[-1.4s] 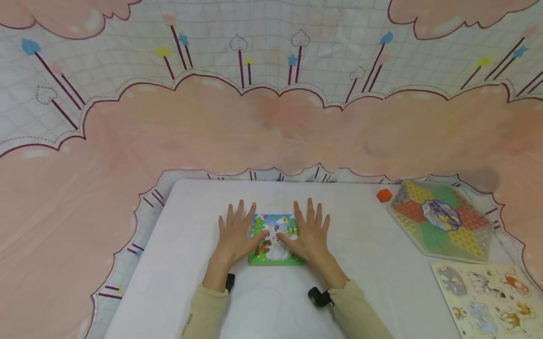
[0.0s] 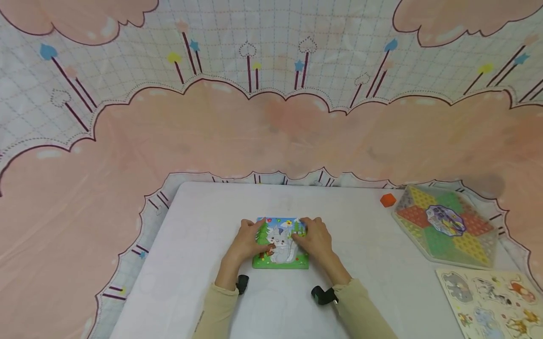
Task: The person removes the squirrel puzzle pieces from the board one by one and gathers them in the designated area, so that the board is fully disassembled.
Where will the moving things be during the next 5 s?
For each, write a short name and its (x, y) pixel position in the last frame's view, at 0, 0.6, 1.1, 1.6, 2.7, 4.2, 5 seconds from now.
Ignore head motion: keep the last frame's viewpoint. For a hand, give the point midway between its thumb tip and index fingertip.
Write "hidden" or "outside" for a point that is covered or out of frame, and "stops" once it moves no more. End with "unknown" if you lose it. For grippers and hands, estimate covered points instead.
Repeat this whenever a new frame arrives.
puzzle piece with sky and trees: (298, 227) (298, 226) (298, 224) (319, 215) (350, 208) (363, 209) (363, 210)
right hand: (291, 228) (290, 228) (295, 220) (317, 213) (351, 205) (362, 207) (363, 208)

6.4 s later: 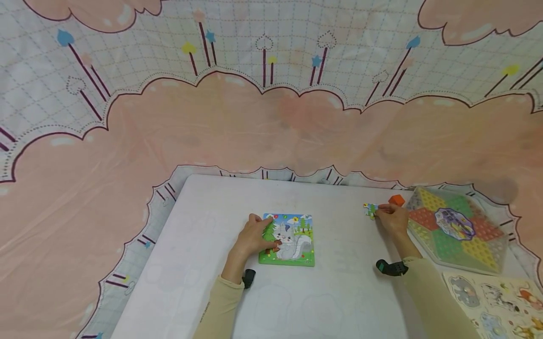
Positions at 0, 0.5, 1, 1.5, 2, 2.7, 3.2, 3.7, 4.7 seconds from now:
right hand: (372, 210) (372, 210) (372, 208) (357, 211) (319, 224) (300, 239) (300, 239) (300, 239) (300, 233)

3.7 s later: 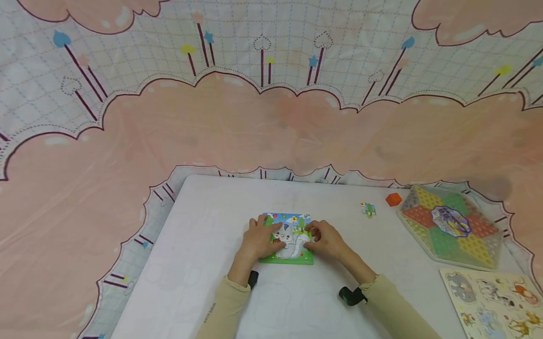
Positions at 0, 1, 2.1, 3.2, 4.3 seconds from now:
puzzle piece with white tail tip: (301, 236) (301, 233) (359, 221) (370, 220) (371, 220)
right hand: (299, 238) (299, 232) (359, 219) (366, 223) (366, 224)

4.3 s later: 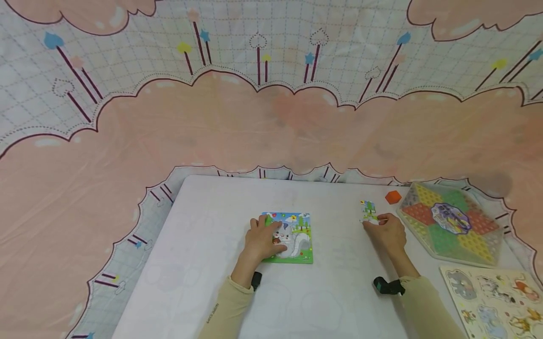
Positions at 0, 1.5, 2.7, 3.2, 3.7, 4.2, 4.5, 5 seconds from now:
puzzle piece with tail base and grass: (301, 250) (301, 250) (303, 248) (302, 245) (344, 236) (373, 232) stops
right hand: (366, 222) (312, 231) (295, 247) (299, 240) (340, 228) (369, 227) stops

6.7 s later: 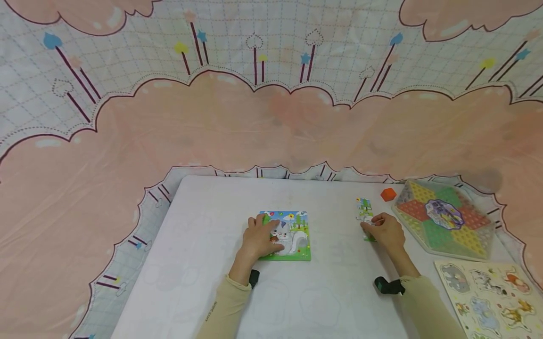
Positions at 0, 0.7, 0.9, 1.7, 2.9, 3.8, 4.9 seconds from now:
right hand: (362, 224) (362, 224) (362, 228) (365, 227) (366, 227) (366, 226) (290, 225)

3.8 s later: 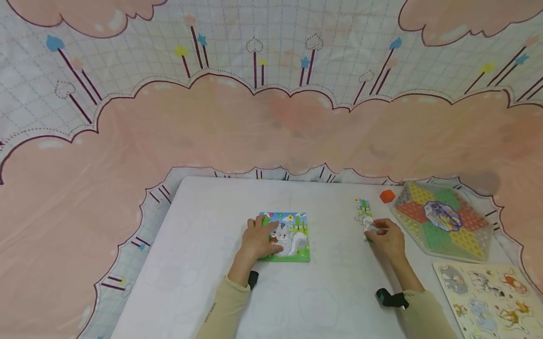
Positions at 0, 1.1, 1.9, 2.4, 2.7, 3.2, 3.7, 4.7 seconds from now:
right hand: (365, 228) (290, 227) (283, 225) (285, 220) stops

